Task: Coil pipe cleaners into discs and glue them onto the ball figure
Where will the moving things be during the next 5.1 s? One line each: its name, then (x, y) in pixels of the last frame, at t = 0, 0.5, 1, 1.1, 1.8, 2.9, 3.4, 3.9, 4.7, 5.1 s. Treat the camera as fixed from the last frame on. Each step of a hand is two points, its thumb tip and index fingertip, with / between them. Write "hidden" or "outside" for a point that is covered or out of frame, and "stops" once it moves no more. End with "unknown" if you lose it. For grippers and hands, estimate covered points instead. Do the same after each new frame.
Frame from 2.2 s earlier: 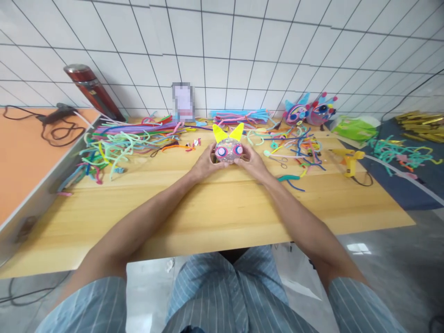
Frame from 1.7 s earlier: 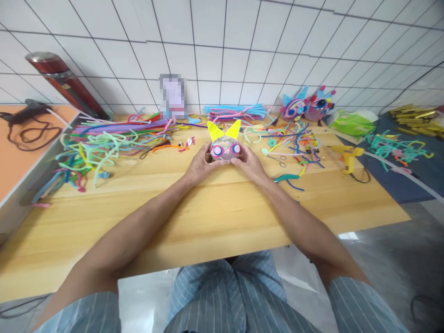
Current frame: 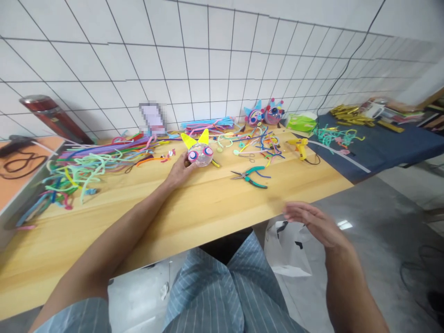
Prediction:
left hand: (202, 162)/(197, 152) (194, 159)/(186, 146) (253, 219)/(246, 223) (240, 204)/(237, 217) (202, 163)/(194, 149) stops
right hand: (301, 211)/(287, 206) (249, 198)/(243, 188) (207, 243)/(204, 238) (208, 237)/(204, 234) (204, 163)/(206, 148) (207, 165)/(210, 148) (204, 166)/(208, 149) (206, 167)/(212, 148) (197, 240)/(208, 236) (236, 166)/(233, 169)

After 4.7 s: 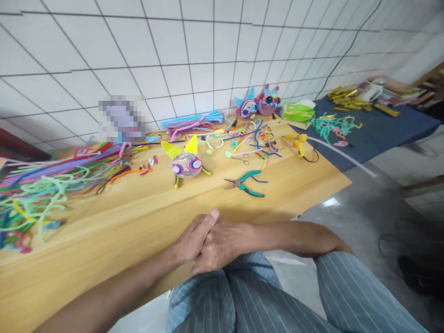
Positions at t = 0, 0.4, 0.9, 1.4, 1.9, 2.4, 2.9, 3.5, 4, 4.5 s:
right hand: (190, 273)/(202, 262) (228, 179)/(226, 181) (236, 154)/(236, 157) (237, 151)/(236, 154) (235, 156)/(233, 159) (234, 157)/(232, 161) (235, 157)/(233, 160) (237, 151)/(235, 155) (222, 155)/(216, 155) (209, 158)/(197, 156)

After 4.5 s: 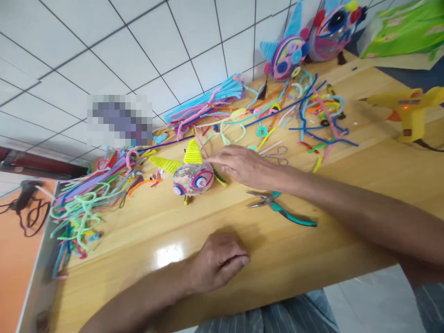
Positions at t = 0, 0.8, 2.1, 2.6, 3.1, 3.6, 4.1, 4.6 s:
left hand: (248, 261)/(248, 265) (248, 262)/(249, 267) (248, 258)/(244, 266) (179, 280)/(196, 284) (175, 125)/(181, 120) (192, 124)/(195, 113) (193, 123)/(193, 110) (134, 137)/(133, 122)
right hand: (221, 165)/(204, 164) (223, 162)/(212, 163) (235, 90)/(235, 90) (233, 93)/(234, 93) (232, 92)/(232, 94) (236, 92)/(240, 94) (233, 92)/(237, 89) (195, 78)/(200, 75)

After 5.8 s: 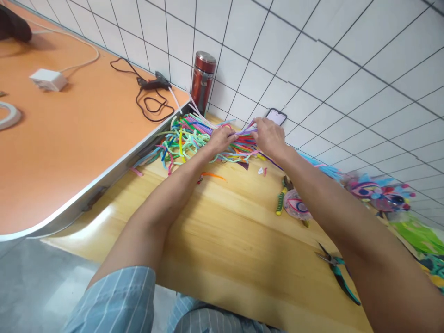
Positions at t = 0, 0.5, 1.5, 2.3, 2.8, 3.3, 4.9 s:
light purple pipe cleaner: (244, 132) (243, 136) (433, 162) (219, 45) (228, 164) stops
left hand: (236, 136)/(233, 142) (236, 137)/(235, 140) outside outside (240, 63)/(247, 86) (222, 25)/(241, 60) (258, 220)/(259, 187)
right hand: (254, 133)/(253, 123) (252, 134)/(250, 134) outside (246, 159)/(244, 165) (215, 167)/(209, 165) (239, 194)/(225, 165) (274, 268)/(266, 260)

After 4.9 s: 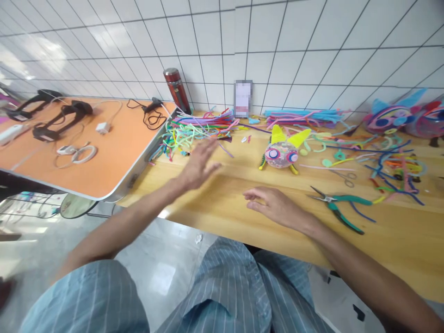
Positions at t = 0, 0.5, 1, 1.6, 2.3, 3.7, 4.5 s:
light purple pipe cleaner: (222, 146) (221, 144) (200, 127) (169, 103) (191, 118) (327, 233) (324, 223)
orange pipe cleaner: hidden hidden hidden hidden (210, 141) (199, 136) (199, 136)
left hand: (223, 168)/(224, 146) (222, 152)/(222, 155) unknown
right hand: (247, 203)/(241, 199) (236, 194)/(229, 183) (241, 201)/(236, 198) (241, 199)/(236, 195) (205, 135)/(204, 136) (274, 237)/(271, 231) (270, 221)/(268, 221)

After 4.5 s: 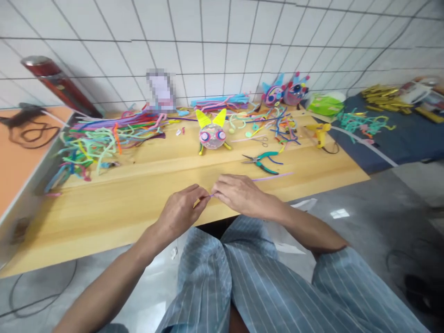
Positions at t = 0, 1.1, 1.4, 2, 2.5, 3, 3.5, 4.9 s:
light purple pipe cleaner: (260, 179) (206, 186) (211, 183) (261, 165) (207, 179) (211, 185) (206, 183) (231, 205)
left hand: (207, 197)/(207, 201) (201, 187)/(201, 194) (205, 185)/(205, 189) (213, 188)/(210, 195) (200, 175)/(201, 184) (208, 185)/(206, 191) (202, 181)/(201, 188) (200, 174)/(202, 183)
right hand: (216, 193)/(216, 194) (209, 184)/(210, 188) (214, 181)/(215, 185) (218, 184)/(220, 187) (211, 179)/(210, 183) (215, 182)/(216, 187) (211, 183)/(211, 187) (209, 179)/(209, 183)

